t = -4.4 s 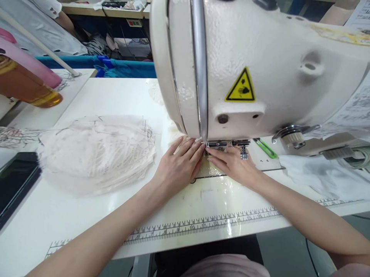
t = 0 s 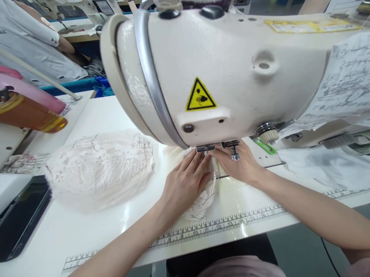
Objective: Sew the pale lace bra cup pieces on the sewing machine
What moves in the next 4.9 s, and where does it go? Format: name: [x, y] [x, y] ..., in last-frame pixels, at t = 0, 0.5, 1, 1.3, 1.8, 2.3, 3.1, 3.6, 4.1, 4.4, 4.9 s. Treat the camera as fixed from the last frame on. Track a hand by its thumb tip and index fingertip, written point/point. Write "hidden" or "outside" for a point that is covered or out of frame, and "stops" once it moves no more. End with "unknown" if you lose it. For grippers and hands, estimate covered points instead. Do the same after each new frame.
pale lace bra cup piece: [202, 189] [194, 176] [189, 169] [188, 167] [188, 170] [190, 165] [191, 161] [191, 159] [188, 158] [186, 158] [185, 155]
left hand: [211, 172]/[209, 155] [195, 215]/[201, 210] [192, 197]/[192, 178] [195, 184]/[194, 183] [200, 197]/[195, 195] [197, 177]/[199, 184] [200, 180]/[204, 171] [202, 179]/[205, 169] [202, 177]/[208, 167] [189, 177]/[200, 173] [184, 174]/[197, 168]
right hand: [219, 152]/[211, 156] [224, 163]/[214, 167] [214, 168]/[211, 169] [203, 183]/[206, 170] [213, 177]/[207, 178] [212, 178]/[206, 173] [211, 174]/[208, 175] [214, 166]/[211, 169] [212, 165]/[211, 164] [209, 173]/[204, 177] [208, 169]/[202, 172]

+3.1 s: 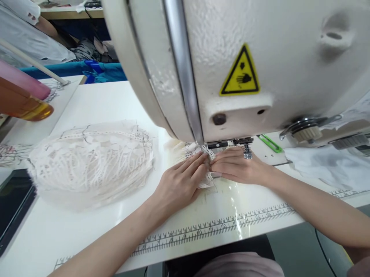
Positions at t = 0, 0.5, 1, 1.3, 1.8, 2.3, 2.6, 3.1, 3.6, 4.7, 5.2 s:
pale lace bra cup piece: [195, 157] [196, 155] [192, 154] [190, 154] [189, 151] [189, 149] [187, 149] [186, 147] [186, 147] [183, 145] [183, 145]
left hand: [205, 178]/[209, 169] [207, 177]/[210, 166] [207, 175]/[214, 164] [193, 174]/[205, 170] [187, 171]/[202, 165] [199, 170]/[207, 154] [204, 171]/[210, 155] [206, 169]/[212, 154] [198, 170]/[212, 159] [194, 167]/[205, 156] [199, 169]/[206, 154]
right hand: [217, 171]/[212, 172] [221, 163]/[217, 166] [218, 162]/[217, 161] [214, 170]/[209, 174] [213, 166]/[206, 170] [215, 161]/[210, 164] [219, 157]/[214, 159] [221, 152]/[216, 159] [222, 154]/[211, 158] [211, 164]/[204, 170] [214, 162]/[205, 168]

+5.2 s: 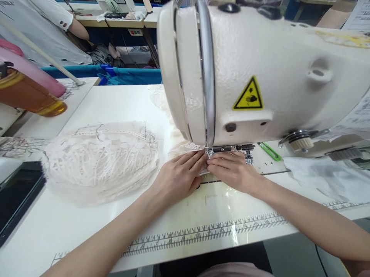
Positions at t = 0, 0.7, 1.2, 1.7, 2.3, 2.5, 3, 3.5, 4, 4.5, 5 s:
left hand: [202, 171]/[209, 157] [208, 172]/[212, 157] [207, 174]/[215, 161] [197, 169]/[209, 160] [202, 170]/[211, 158] [205, 169]/[211, 157] [207, 167]/[212, 155] [208, 167]/[211, 155] [207, 168]/[211, 153] [201, 154]/[201, 138] [202, 154]/[204, 146]
right hand: [216, 165]/[207, 171] [225, 158]/[219, 163] [223, 159]/[215, 161] [217, 164]/[207, 167] [219, 163]/[207, 168] [220, 162]/[208, 167] [221, 157]/[214, 159] [220, 154]/[211, 155] [219, 158]/[216, 156] [221, 158]/[215, 155] [223, 157]/[215, 155]

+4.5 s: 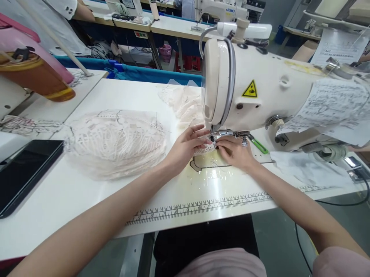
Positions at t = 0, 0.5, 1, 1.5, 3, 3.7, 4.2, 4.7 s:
pale lace bra cup piece: [194, 135] [194, 135] [194, 131] [188, 131] [189, 153] [189, 152] [180, 171] [170, 193]
green thread snips: [258, 145] [258, 145] [258, 145] [255, 140] [209, 158] [207, 156] [209, 160] [201, 175]
left hand: [206, 139]/[205, 128] [206, 140]/[208, 134] [208, 143]/[207, 136] [197, 144]/[206, 141] [199, 158]/[196, 158] [199, 160]/[197, 158] [187, 194]/[187, 196] [178, 222]/[190, 217]
right hand: [221, 146]/[215, 146] [222, 146]/[215, 146] [228, 141]/[223, 141] [262, 150]/[253, 146] [221, 164]/[203, 146] [219, 163]/[204, 148] [210, 162]/[202, 151] [215, 174]/[200, 168]

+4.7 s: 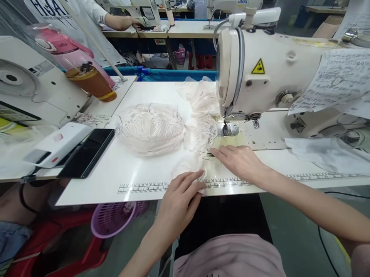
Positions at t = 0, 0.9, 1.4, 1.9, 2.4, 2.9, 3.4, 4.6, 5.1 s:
pale lace bra cup piece: [190, 167] [188, 171] [230, 170] [232, 169] [232, 167] [232, 167] [232, 166] [242, 177] [231, 174]
green thread snips: [215, 155] [215, 159] [258, 171] [262, 170] [261, 170] [262, 170] [261, 169] [277, 170] [269, 165]
chain of stitched pale lace cups: [201, 114] [201, 114] [198, 108] [191, 92] [188, 96] [190, 105] [179, 76] [185, 91] [173, 93]
left hand: [197, 190]/[207, 188] [194, 195]/[206, 191] [205, 143]/[211, 139] [167, 69]/[168, 67] [179, 85]/[182, 84] [187, 99]/[192, 97] [134, 33]/[130, 23] [229, 184]/[230, 170] unknown
right hand: [227, 155]/[214, 150] [222, 163]/[211, 156] [261, 172]/[247, 168] [260, 172]/[250, 167] [260, 172]/[250, 167] [261, 172]/[250, 167] [261, 170]/[250, 167] [262, 163]/[253, 164] [257, 161]/[249, 162]

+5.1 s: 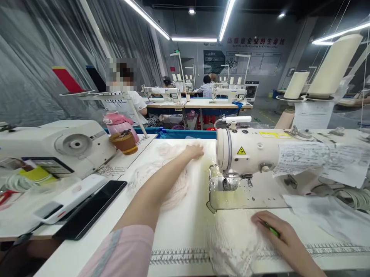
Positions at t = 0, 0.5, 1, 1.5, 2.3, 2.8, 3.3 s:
pale lace bra cup piece: [236, 240] [241, 243] [254, 252] outside outside outside outside
green thread snips: [271, 229] [276, 222] [301, 231] outside outside outside outside
right hand: [261, 224]/[253, 223] [267, 218]/[257, 218] [286, 230]/[274, 223] outside outside outside outside

